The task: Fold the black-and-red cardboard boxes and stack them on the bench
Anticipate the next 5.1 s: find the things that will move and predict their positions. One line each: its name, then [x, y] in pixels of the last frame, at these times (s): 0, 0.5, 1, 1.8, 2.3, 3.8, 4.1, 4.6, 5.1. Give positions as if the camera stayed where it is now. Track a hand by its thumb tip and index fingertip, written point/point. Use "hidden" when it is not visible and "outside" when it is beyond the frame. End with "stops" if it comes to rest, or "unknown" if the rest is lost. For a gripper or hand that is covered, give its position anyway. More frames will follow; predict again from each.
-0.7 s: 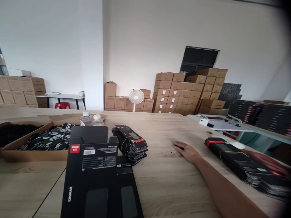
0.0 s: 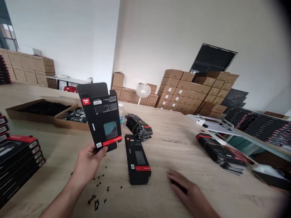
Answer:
black-and-red cardboard box: [101, 118] [98, 115] [111, 126] [117, 130] [118, 131] [108, 168] [110, 193] [118, 193] [114, 180]
pile of small black plastic pieces: [178, 185] [85, 192] [90, 202] stops
left hand: [108, 146]/[107, 145] [100, 143]/[102, 141] [104, 151]/[107, 148] [108, 154]/[113, 150] [109, 155]/[114, 152] [110, 149]/[122, 154] [120, 162]/[129, 171] [119, 158]/[135, 180] [113, 151]/[114, 155]
right hand: [170, 182]/[165, 174] [92, 184]/[87, 175] [114, 182]/[108, 180] [114, 179]/[108, 179] [116, 182]/[114, 181] [117, 165]/[122, 171] [131, 156]/[132, 145] [134, 157]/[127, 162] [119, 160]/[117, 153]

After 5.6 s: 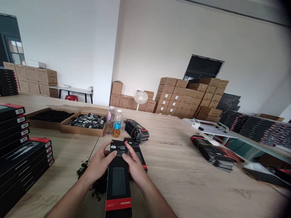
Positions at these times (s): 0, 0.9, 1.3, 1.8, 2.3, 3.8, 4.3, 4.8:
black-and-red cardboard box: [118, 179] [111, 188] [113, 189] [114, 190] [109, 186] [119, 144] [163, 148] [166, 153]
black-and-red cardboard box: [138, 154] [138, 154] [138, 154] [138, 154] [138, 154] [138, 154] [138, 154] [134, 161]
left hand: [117, 150]/[115, 142] [120, 158]/[124, 159] [120, 159]/[121, 149] [121, 158]/[122, 157] [114, 149]/[113, 150] [108, 142]/[98, 135] [110, 146]/[107, 140] [112, 148]/[112, 151]
right hand: [124, 153]/[124, 143] [127, 152]/[128, 156] [124, 156]/[126, 158] [125, 155]/[126, 160] [122, 156]/[117, 149] [127, 161]/[129, 141] [153, 151]/[160, 147] [141, 159]/[145, 164]

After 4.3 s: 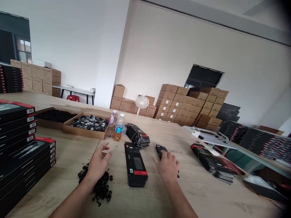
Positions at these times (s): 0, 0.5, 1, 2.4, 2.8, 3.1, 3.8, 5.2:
black-and-red cardboard box: [164, 155] [167, 161] stops
black-and-red cardboard box: [135, 162] [135, 168] [110, 142] [133, 144] [134, 146] [130, 144] [124, 177] [157, 189]
left hand: [112, 150]/[109, 144] [114, 152]/[114, 155] [118, 156]/[120, 154] [119, 164]/[123, 166] [121, 164]/[122, 169] [122, 163]/[124, 162] [115, 152]/[125, 162] [126, 162]/[139, 188]
right hand: [154, 158]/[160, 154] [142, 165]/[145, 171] [126, 152]/[122, 161] [123, 165]/[120, 167] [125, 163]/[122, 163] [124, 163]/[124, 164] [127, 161]/[130, 162] [137, 155]/[131, 158]

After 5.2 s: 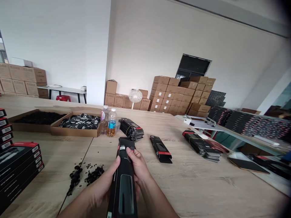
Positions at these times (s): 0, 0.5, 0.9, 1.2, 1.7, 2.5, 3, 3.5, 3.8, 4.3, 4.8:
black-and-red cardboard box: [124, 182] [111, 167] [111, 173] [113, 179] [112, 185] [112, 190] [111, 186] [104, 149] [105, 150] [159, 140] [157, 142]
left hand: [117, 156]/[131, 178] [111, 148]/[113, 150] [110, 149]/[107, 142] [114, 151]/[110, 142] [115, 154]/[119, 151] [118, 161]/[120, 151] [116, 155]/[118, 154] [92, 138]/[88, 137] [93, 138]/[92, 134] [100, 144]/[98, 136] [105, 148]/[106, 143]
right hand: [128, 147]/[124, 151] [116, 154]/[113, 155] [119, 153]/[116, 152] [120, 153]/[122, 144] [127, 148]/[124, 148] [124, 155]/[126, 159] [126, 150]/[120, 154] [112, 171]/[117, 144] [120, 167]/[115, 146] [160, 145]/[165, 141] [158, 149]/[165, 144]

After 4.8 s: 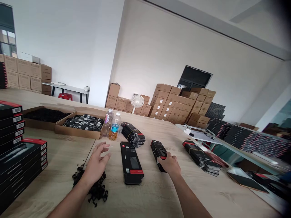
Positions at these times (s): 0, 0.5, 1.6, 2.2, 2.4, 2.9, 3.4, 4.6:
black-and-red cardboard box: [159, 151] [157, 148] [156, 145] [159, 147] stops
black-and-red cardboard box: [132, 162] [132, 162] [132, 162] [136, 169] [137, 171] [112, 138] [112, 136] [121, 136]
left hand: [109, 152]/[110, 147] [109, 152]/[110, 147] [109, 153]/[111, 148] [109, 154]/[111, 149] [110, 153]/[112, 152] [112, 152]/[113, 150] [111, 159]/[111, 152] [116, 156]/[118, 155]
right hand: [159, 157]/[166, 153] [158, 153]/[164, 149] [158, 152]/[164, 147] [138, 167]/[142, 165] [141, 167]/[147, 171] [119, 163]/[118, 171] [111, 196]/[104, 191] [118, 170]/[115, 172]

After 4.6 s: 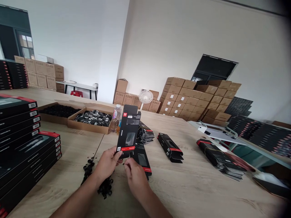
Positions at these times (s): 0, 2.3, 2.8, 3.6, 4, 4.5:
black-and-red cardboard box: [129, 132] [112, 166] [136, 172] [129, 176] [129, 179] [132, 184]
left hand: [124, 152]/[126, 151] [121, 146]/[136, 159] [132, 155]/[133, 169] [126, 152]/[122, 143] [128, 154]/[129, 151] [131, 163]/[133, 164]

